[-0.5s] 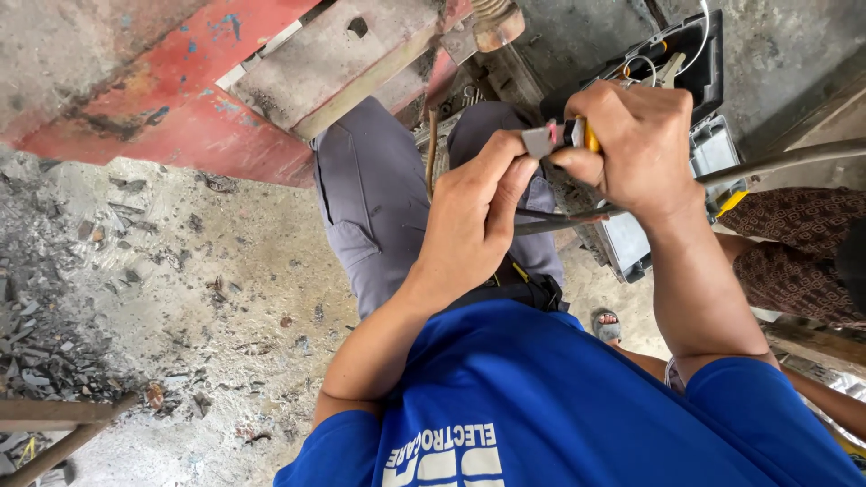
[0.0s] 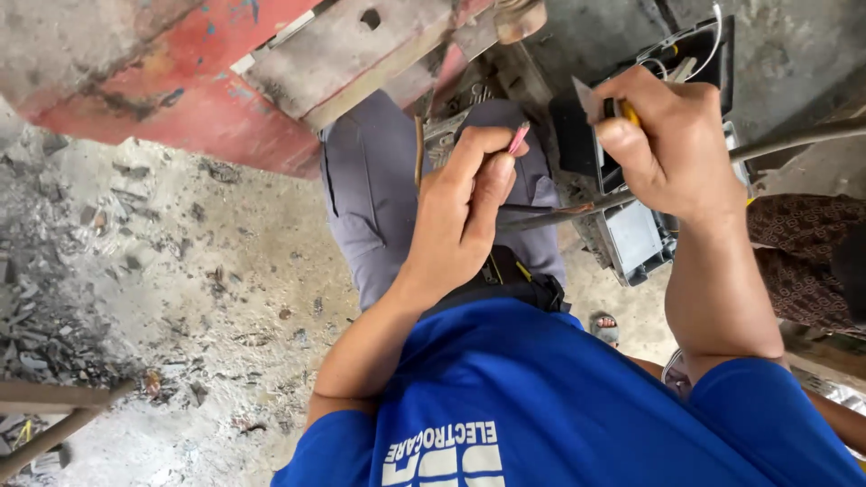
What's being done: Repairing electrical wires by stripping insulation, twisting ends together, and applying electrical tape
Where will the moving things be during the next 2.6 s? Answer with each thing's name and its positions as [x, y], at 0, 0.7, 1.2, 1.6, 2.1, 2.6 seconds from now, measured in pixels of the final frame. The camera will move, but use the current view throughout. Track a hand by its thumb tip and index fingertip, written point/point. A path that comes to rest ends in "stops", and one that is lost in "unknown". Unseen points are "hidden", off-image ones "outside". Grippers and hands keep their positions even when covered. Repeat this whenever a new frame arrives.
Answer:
yellow utility knife: [612, 108] [604, 133] [596, 125] [608, 134] [622, 152] [611, 164]
dark electrical cable with red wire end: [562, 215] [561, 217] [563, 224] [572, 233] [557, 210] [556, 211]
left hand: [504, 163]/[519, 154] [525, 165]/[529, 176] [526, 168]/[536, 194] [532, 173]/[538, 192] [533, 177]/[543, 160] [532, 169]/[543, 181]
right hand: [612, 132]/[593, 116] [545, 149]/[536, 148] [550, 158]/[541, 153] [554, 170]/[545, 157] [540, 162]/[555, 145] [541, 170]/[544, 149]

